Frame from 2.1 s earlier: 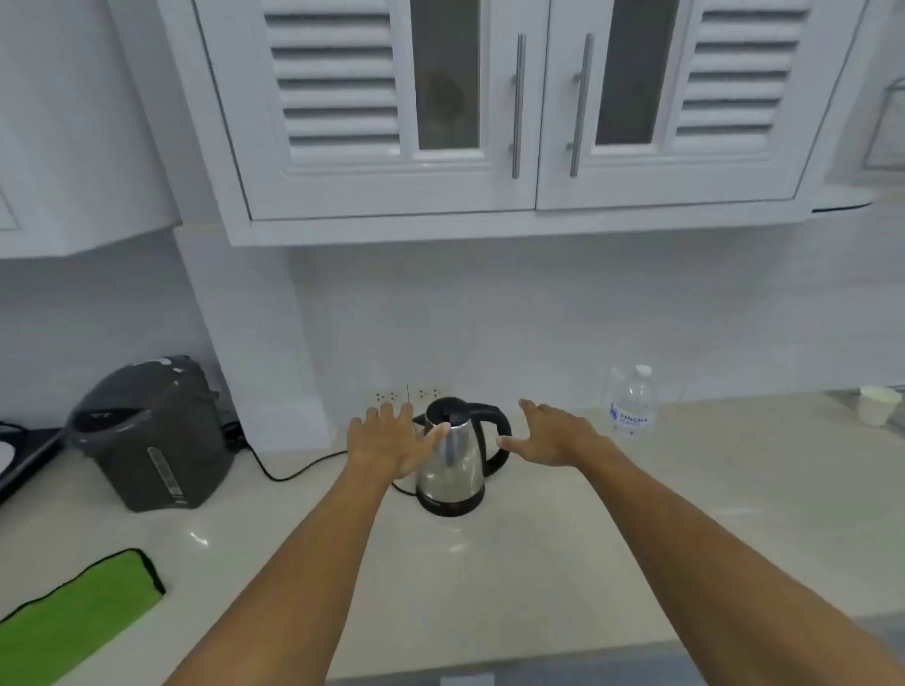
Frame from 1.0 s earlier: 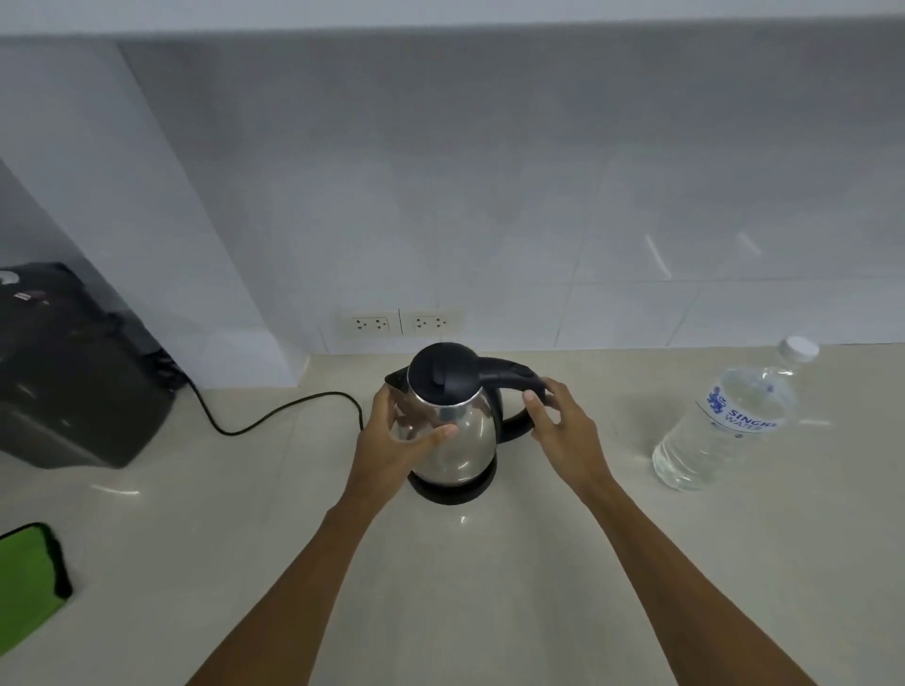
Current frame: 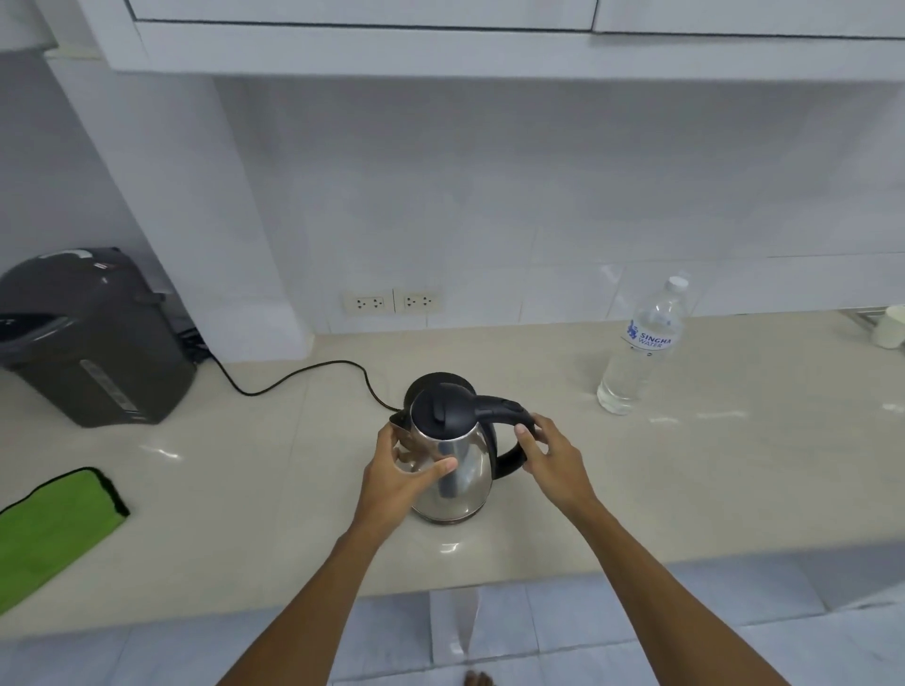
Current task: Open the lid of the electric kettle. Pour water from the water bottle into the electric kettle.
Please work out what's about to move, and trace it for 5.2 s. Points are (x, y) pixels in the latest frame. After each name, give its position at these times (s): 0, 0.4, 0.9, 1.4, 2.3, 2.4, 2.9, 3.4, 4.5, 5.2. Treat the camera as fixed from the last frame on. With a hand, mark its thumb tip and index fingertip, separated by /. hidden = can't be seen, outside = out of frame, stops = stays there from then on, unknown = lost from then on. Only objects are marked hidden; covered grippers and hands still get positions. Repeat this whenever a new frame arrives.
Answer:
left hand: (455, 465)/(417, 427) (457, 466)/(417, 427) (459, 467)/(416, 426) (457, 467)/(412, 427) (455, 467)/(414, 430) (454, 467)/(414, 431) (455, 467)/(410, 427) (453, 468)/(409, 429) (465, 422)/(408, 368) (685, 343)/(622, 279)
right hand: (519, 425)/(519, 416) (521, 428)/(518, 416) (436, 401)/(457, 375) (438, 409)/(453, 386) (477, 376)/(475, 365) (489, 374)/(481, 365) (516, 380)/(499, 379) (530, 389)/(512, 390) (584, 391)/(585, 376) (692, 327)/(707, 263)

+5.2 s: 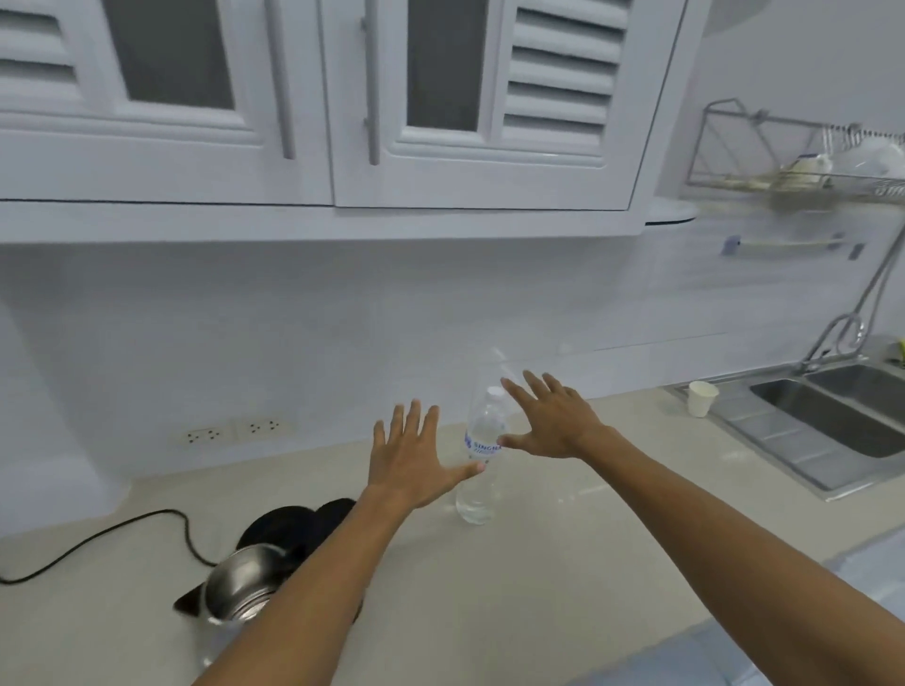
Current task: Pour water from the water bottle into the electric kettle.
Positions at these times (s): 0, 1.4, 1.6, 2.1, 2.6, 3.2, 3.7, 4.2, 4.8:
clear plastic water bottle: (482, 458) (498, 484) (496, 503) (418, 645) outside outside outside outside outside
white bottle cap: (495, 392) hidden (501, 402) (397, 453) (204, 549) (272, 527) (263, 534) (267, 535) (279, 536)
left hand: (485, 460)/(432, 398) (529, 491)/(498, 455) (530, 512)/(497, 470) (461, 650)/(426, 566) outside/(213, 628) outside/(140, 653) outside/(121, 674) stops
right hand: (497, 440)/(506, 376) (495, 395)/(505, 403) (486, 406)/(498, 403) (388, 477)/(437, 487) (190, 553)/(182, 547) (267, 529)/(248, 528) (259, 535)/(241, 532) (261, 534)/(243, 531) (272, 537)/(255, 532)

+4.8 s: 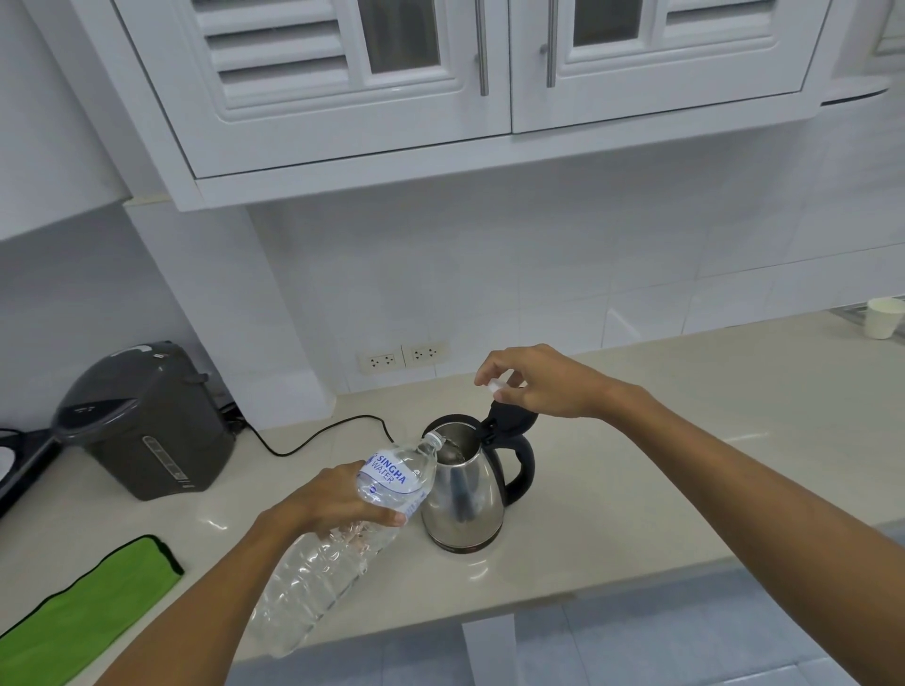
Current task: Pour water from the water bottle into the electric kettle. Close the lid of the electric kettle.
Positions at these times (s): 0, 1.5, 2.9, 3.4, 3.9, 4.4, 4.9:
clear plastic water bottle: (349, 539) (357, 535) (447, 556) (519, 539) (638, 420) (648, 374) (650, 376)
white bottle cap: (499, 386) (473, 416) (498, 432) (558, 430) (659, 354) (666, 317) (664, 316)
left hand: (405, 519)/(395, 486) (411, 515)/(398, 479) (493, 557)/(469, 485) (566, 537)/(526, 484) (671, 437)/(631, 409) (676, 384)/(639, 362) (671, 392)/(633, 369)
right hand: (494, 387)/(481, 385) (470, 417)/(466, 415) (527, 427)/(526, 434) (533, 437)/(567, 441) (636, 394)/(649, 365) (651, 350)/(658, 329) (652, 347)/(658, 326)

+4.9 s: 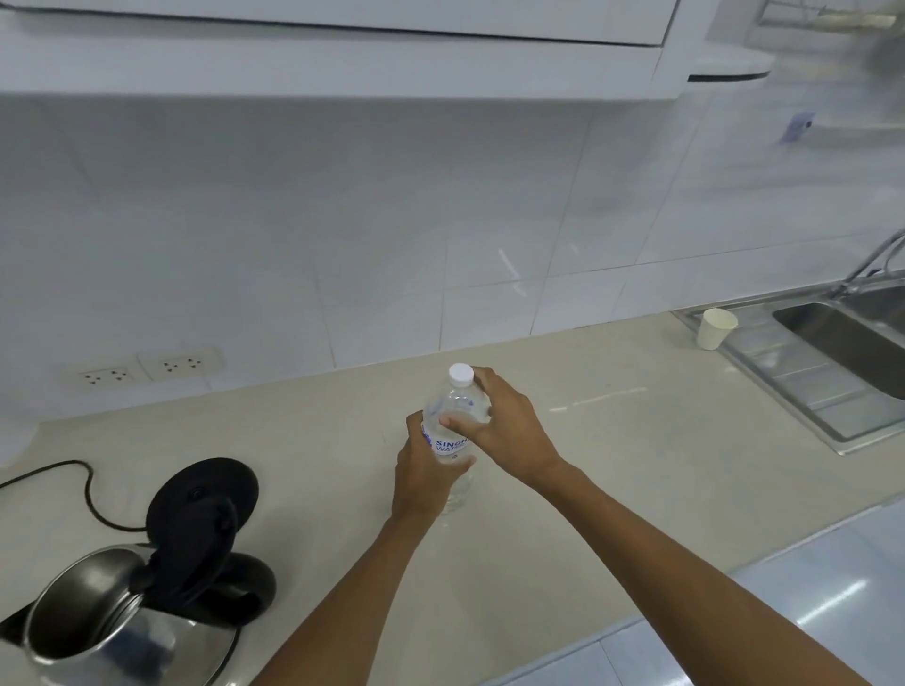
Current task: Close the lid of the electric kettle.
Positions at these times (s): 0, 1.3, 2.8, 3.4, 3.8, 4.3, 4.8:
stainless steel electric kettle: (127, 639) (127, 639) (115, 652) (123, 653) stops
left hand: (476, 457)/(437, 421) outside (48, 684)/(24, 590) outside/(28, 593) stops
right hand: (443, 417)/(460, 377) outside/(266, 572) (57, 636)/(50, 518) outside/(7, 567) outside/(38, 564) outside/(46, 568) outside/(46, 572)

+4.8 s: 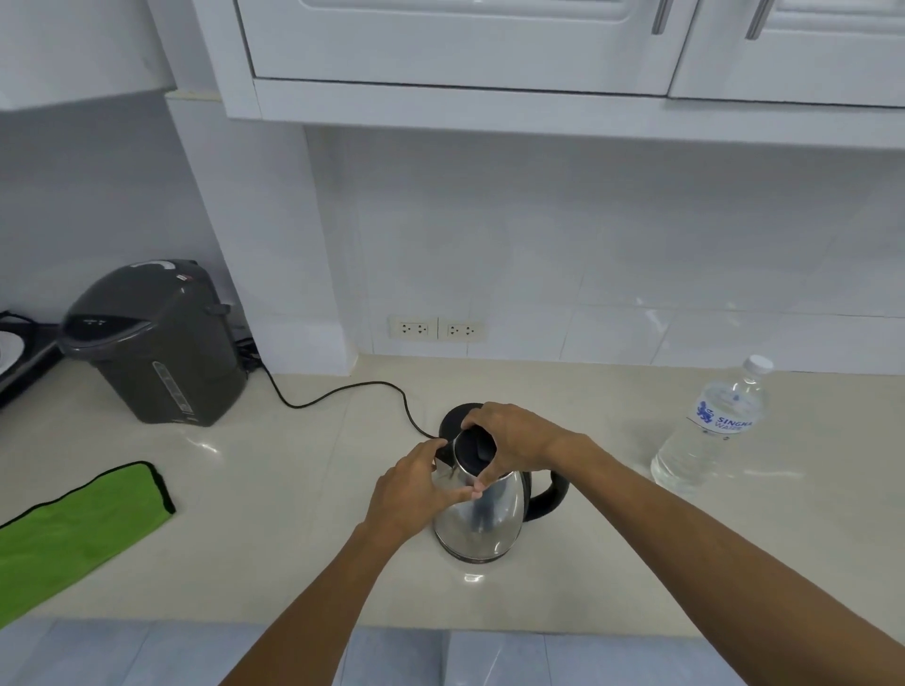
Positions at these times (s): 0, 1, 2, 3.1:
stainless steel electric kettle: (479, 499) (488, 471) (488, 391) (495, 388)
left hand: (487, 488)/(445, 438) (486, 493)/(458, 438) (485, 401)/(464, 361) (501, 391)/(469, 367)
right hand: (473, 489)/(466, 425) (561, 456)/(563, 442) (544, 373)/(546, 366) (557, 354)/(547, 370)

